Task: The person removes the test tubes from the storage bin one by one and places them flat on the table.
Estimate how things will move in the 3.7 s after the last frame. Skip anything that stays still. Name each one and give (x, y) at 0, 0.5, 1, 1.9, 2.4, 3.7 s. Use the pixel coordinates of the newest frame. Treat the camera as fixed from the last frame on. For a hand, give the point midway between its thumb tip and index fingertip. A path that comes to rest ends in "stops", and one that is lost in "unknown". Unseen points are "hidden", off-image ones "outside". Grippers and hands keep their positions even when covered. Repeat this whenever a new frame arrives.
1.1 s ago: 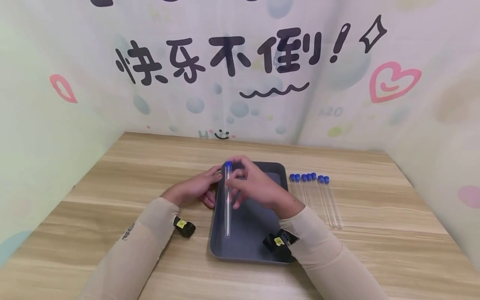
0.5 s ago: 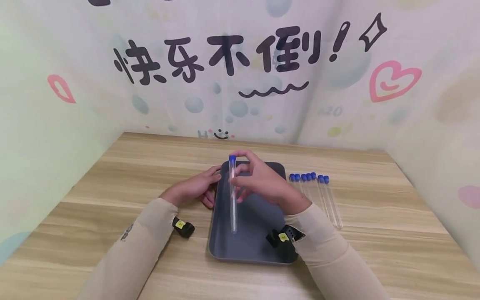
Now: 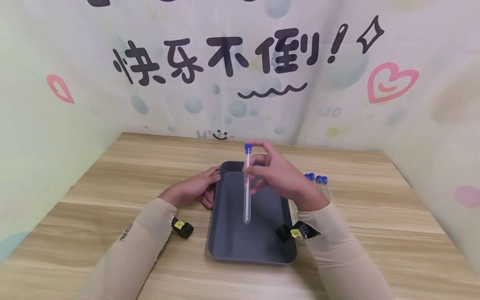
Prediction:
clear test tube with blue cap: (247, 183) (271, 181) (292, 187) (324, 194) (333, 195) (337, 202)
right hand: (244, 157) (267, 155) (287, 161) (317, 169) (326, 169) (332, 185)

